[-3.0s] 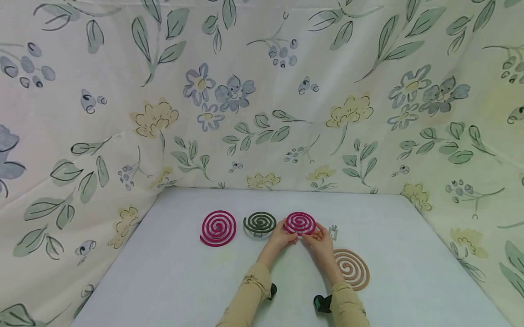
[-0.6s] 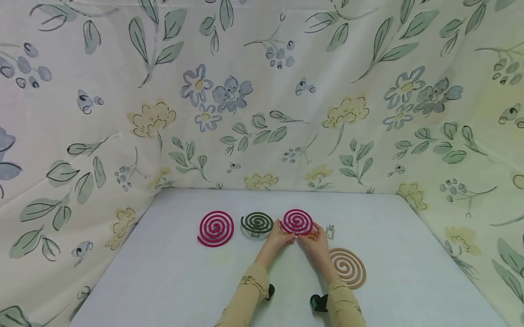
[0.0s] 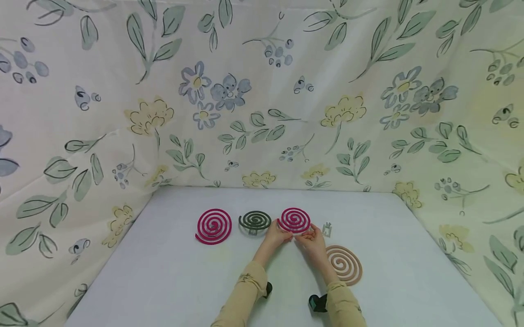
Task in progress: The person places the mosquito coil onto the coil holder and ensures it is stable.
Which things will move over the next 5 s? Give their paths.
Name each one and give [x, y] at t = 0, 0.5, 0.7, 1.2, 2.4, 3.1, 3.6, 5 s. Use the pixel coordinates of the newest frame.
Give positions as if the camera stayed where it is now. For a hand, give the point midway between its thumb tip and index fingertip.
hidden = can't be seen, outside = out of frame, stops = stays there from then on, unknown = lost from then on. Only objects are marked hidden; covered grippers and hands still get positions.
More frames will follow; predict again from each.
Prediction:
tan mosquito coil: [341, 264] [341, 264] [341, 264] [341, 264] [340, 264] [338, 264] [331, 257] [333, 229]
right hand: [304, 232] [303, 236] [301, 241] [305, 254] [355, 268] [351, 269] [345, 265] [348, 240]

